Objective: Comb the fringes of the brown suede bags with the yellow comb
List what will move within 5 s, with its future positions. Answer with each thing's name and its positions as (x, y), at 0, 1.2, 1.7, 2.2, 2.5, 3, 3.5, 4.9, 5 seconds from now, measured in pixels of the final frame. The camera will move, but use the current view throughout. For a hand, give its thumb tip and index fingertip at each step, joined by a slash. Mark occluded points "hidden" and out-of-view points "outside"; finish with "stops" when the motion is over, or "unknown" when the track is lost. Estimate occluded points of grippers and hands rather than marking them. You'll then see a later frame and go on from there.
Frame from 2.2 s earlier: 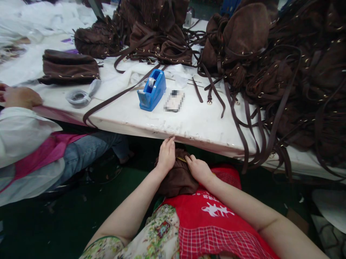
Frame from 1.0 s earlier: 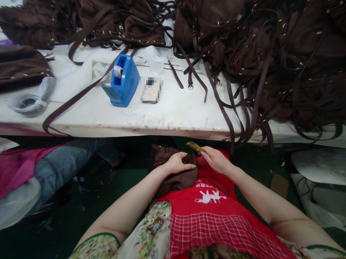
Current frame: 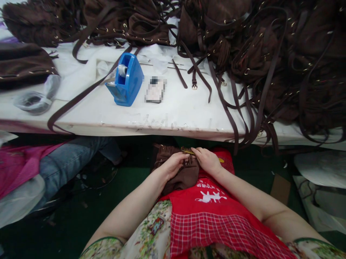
yellow comb: (189, 152) (203, 148) (198, 154) (175, 159) (176, 155) (184, 148) (176, 143) hidden hidden
brown suede fringed bag: (176, 169) (170, 173) (170, 170) (165, 175) (164, 176) (164, 174) (167, 170) stops
left hand: (189, 153)/(192, 156) (187, 180)/(184, 198) (187, 180)/(184, 194) (190, 180)/(189, 193) (187, 181)/(188, 191) (183, 173)/(187, 183) (185, 171)/(164, 155) stops
right hand: (197, 156)/(192, 149) (204, 152)/(203, 151) (206, 160)/(203, 157) (184, 160)/(177, 155) (185, 158)/(179, 151) (192, 152)/(190, 148) (182, 149)/(179, 147) (187, 145)/(185, 142) (193, 144)/(191, 143)

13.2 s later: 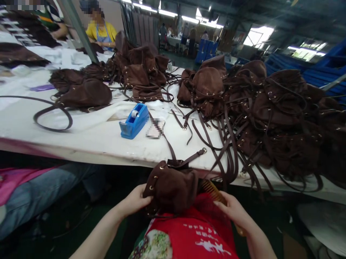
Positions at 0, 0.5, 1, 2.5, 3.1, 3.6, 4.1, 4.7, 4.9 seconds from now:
yellow comb: (214, 191) (181, 172) (172, 192) (184, 217) (183, 206) (177, 204) (186, 189) (184, 184) (194, 187)
brown suede fringed bag: (172, 189) (158, 195) (147, 205) (159, 203) (162, 196) (162, 198) (160, 203) (164, 201) (165, 200)
left hand: (154, 198)/(157, 196) (132, 220)/(140, 213) (135, 194)/(135, 190) (113, 196)/(117, 197) (170, 228)/(162, 216) (177, 219)/(172, 221) (169, 231)/(166, 232) (169, 203)/(167, 187) (172, 201)/(165, 193)
right hand: (214, 202)/(212, 196) (180, 182)/(178, 171) (176, 196)/(168, 198) (187, 219)/(182, 222) (181, 216)/(180, 212) (184, 211)/(183, 213) (194, 195)/(193, 196) (187, 191)/(185, 191) (196, 192)/(194, 195)

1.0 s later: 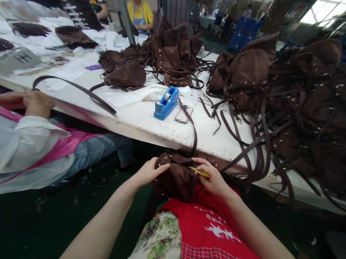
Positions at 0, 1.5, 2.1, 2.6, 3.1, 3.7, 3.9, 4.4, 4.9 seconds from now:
yellow comb: (201, 172) (207, 196) (207, 187) (200, 184) (207, 175) (207, 169) (217, 175) (191, 174) (184, 186)
brown suede fringed bag: (177, 177) (185, 179) (188, 173) (186, 176) (184, 179) (188, 179) (188, 178) (183, 185) (172, 222)
left hand: (168, 165)/(165, 163) (148, 164)/(150, 165) (196, 201)/(188, 190) (200, 196)/(194, 197) (192, 203)/(189, 203) (192, 181)/(190, 168) (194, 180)/(187, 173) (186, 186)/(182, 178) (172, 169)/(183, 171)
right hand: (203, 176)/(196, 175) (210, 199)/(205, 199) (205, 194)/(203, 191) (207, 192)/(205, 193) (214, 181)/(212, 183) (210, 176)/(207, 176) (219, 179)/(215, 181) (192, 183)/(191, 182) (180, 211)/(176, 205)

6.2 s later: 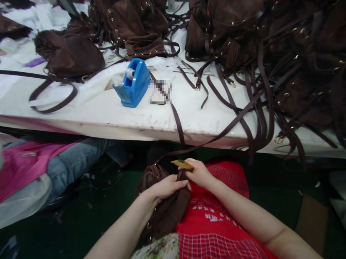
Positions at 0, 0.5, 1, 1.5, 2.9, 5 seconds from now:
yellow comb: (183, 165) (185, 176) (186, 166) (204, 164) (194, 173) (197, 170)
brown suede fringed bag: (164, 201) (165, 198) (164, 195) (168, 194) (166, 192) hidden
left hand: (189, 182)/(190, 190) (193, 185)/(194, 187) (195, 181)/(191, 195) (196, 189)/(194, 196) (194, 177)/(193, 185) unknown
right hand: (187, 171)/(180, 170) (191, 181)/(191, 182) (192, 173)/(192, 172) (207, 166)/(208, 170) (202, 177)/(201, 179) (203, 174)/(205, 178)

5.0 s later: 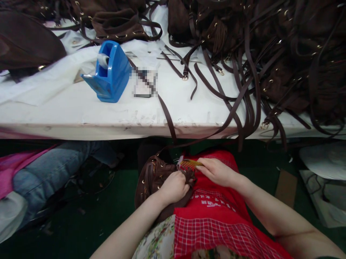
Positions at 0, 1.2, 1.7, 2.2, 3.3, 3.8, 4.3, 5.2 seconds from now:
yellow comb: (191, 163) (196, 149) (189, 152) (175, 154) (168, 182) (172, 190) (181, 178) (202, 148)
brown suede fringed bag: hidden (165, 190) (165, 191) (162, 191) (158, 197) (150, 205) (155, 213) (181, 185)
right hand: (198, 166)/(199, 170) (199, 156)/(199, 157) (187, 167)/(186, 156) (175, 176)/(171, 153) (174, 203)/(160, 189) (176, 215)/(155, 190) (188, 205)/(165, 187) (195, 165)/(195, 153)

